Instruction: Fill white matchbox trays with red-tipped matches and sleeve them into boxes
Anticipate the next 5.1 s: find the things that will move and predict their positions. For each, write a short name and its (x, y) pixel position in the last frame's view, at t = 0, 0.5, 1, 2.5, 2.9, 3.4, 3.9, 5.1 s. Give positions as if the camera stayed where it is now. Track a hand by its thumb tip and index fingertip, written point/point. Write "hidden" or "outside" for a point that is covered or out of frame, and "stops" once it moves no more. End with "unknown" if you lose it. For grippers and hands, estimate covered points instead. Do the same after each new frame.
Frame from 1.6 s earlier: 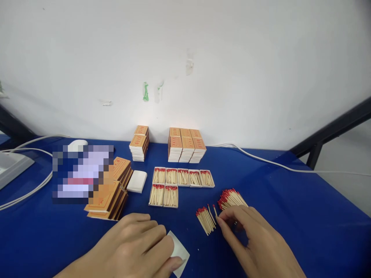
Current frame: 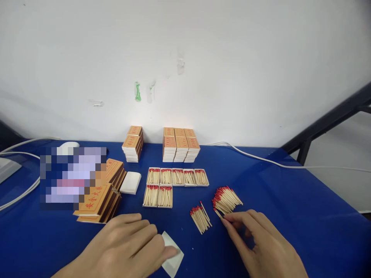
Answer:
single red-tipped match: (219, 214) (210, 209) (211, 209) hidden hidden hidden hidden hidden
left hand: (174, 242)/(152, 259) (163, 241)/(174, 241) (159, 241)/(174, 243) (178, 275)/(180, 233) (176, 267)/(180, 233) (171, 265)/(178, 234) (173, 268)/(178, 232) (174, 267)/(180, 236)
right hand: (225, 219)/(227, 222) (220, 213)/(216, 220) (222, 213)/(220, 222) (224, 213)/(228, 216) (207, 214)/(210, 219) (220, 220)/(221, 214) (209, 216)/(209, 218) (211, 214)/(210, 217)

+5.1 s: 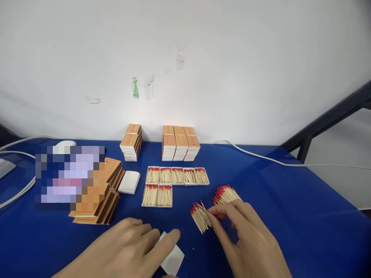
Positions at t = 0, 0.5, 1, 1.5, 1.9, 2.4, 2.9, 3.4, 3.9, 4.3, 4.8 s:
left hand: (174, 269)/(180, 236) (176, 269)/(180, 234) (176, 268)/(180, 234) (176, 269)/(180, 236) (176, 268)/(179, 235) (177, 266)/(180, 236) (177, 266)/(182, 234) (176, 270)/(180, 237) (177, 268)/(180, 237) (181, 277)/(179, 238) (180, 273)/(178, 237)
right hand: (211, 213)/(211, 216) (224, 214)/(227, 215) (212, 214)/(215, 216) (225, 209)/(225, 209) (223, 210)/(225, 215) (220, 209)/(225, 213) (219, 207)/(220, 208) (224, 207)/(224, 210) (213, 202)/(211, 211) (220, 204)/(217, 206) (220, 208)/(221, 211)

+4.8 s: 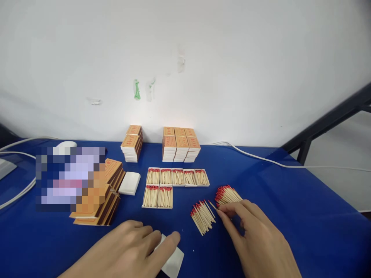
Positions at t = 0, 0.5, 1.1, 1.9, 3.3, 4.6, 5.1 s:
left hand: (181, 275)/(178, 238) outside/(178, 240) (180, 276)/(180, 237) (180, 273)/(181, 237) (169, 274)/(177, 240) (171, 276)/(178, 238) (175, 275)/(177, 241)
right hand: (220, 209)/(221, 212) (223, 212)/(225, 212) (222, 208)/(222, 210) (217, 209)/(217, 218) (207, 218)/(210, 210) unknown

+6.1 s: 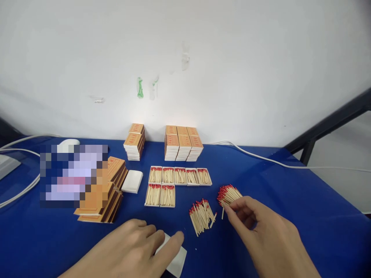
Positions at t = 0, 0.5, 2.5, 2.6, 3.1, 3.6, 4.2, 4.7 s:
white matchbox tray: (174, 257) (174, 257) (174, 257) (174, 257) (174, 257) (174, 257) (171, 241) (171, 240)
small bunch of red-tipped matches: (201, 216) (201, 216) (201, 216) (201, 216) (201, 216) (194, 220) (192, 221) (195, 218)
left hand: (172, 274)/(181, 238) (173, 275)/(181, 238) (171, 274)/(180, 239) (173, 276)/(181, 239) (174, 274)/(182, 240) (172, 276)/(173, 244) (163, 246)/(162, 243) (165, 247)/(164, 242)
right hand: (224, 204)/(227, 214) (221, 212)/(225, 229) (229, 221)/(227, 223) (231, 215)/(227, 216) (214, 212)/(221, 209) (195, 220)/(196, 218) (193, 220)/(190, 223) (196, 215)/(193, 222)

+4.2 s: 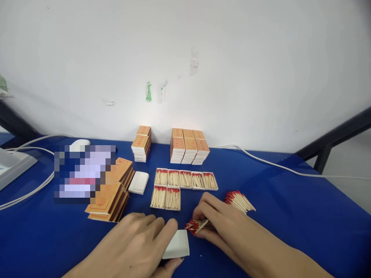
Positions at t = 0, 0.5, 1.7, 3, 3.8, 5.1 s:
small bunch of red-tipped matches: (197, 225) (201, 222) (178, 241) (174, 237) (173, 240) (175, 241)
left hand: (168, 248)/(167, 245) (170, 250)/(169, 245) (171, 259)/(173, 236) (174, 246)/(180, 235) (172, 253)/(175, 248) (175, 249)/(174, 242)
right hand: (199, 225)/(196, 227) (202, 220)/(199, 227) (179, 252)/(178, 248) (189, 244)/(187, 249) (186, 249)/(185, 246) (183, 237)/(182, 241)

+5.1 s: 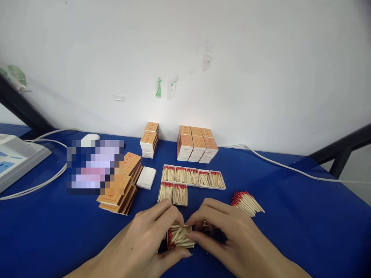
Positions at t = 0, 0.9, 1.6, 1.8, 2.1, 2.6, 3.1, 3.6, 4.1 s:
white matchbox tray: (181, 237) (181, 235) (178, 227) (177, 227) (179, 229) (184, 237) (186, 236) (184, 236) (183, 229)
small bunch of red-tipped matches: (181, 236) (181, 235) (178, 227) (177, 227) (179, 230) (184, 237) (186, 236) (184, 235) (182, 229)
single red-tipped match: hidden hidden hidden (203, 218) (206, 209) (207, 199) (201, 204) (200, 210) hidden
left hand: (180, 244)/(180, 237) (181, 244)/(188, 243) (175, 233)/(176, 233) (175, 233)/(176, 232) (176, 236)/(179, 235) (192, 242)/(191, 233) (185, 238)/(194, 227) (185, 237)/(193, 221) (181, 235)/(190, 217)
right hand: (189, 233)/(188, 236) (203, 213)/(201, 213) (198, 226)/(201, 234) (205, 212)/(199, 211) (210, 209)/(198, 207) (203, 197)/(207, 204) (205, 202)/(204, 207) (204, 206)/(201, 212) (204, 233)/(207, 230)

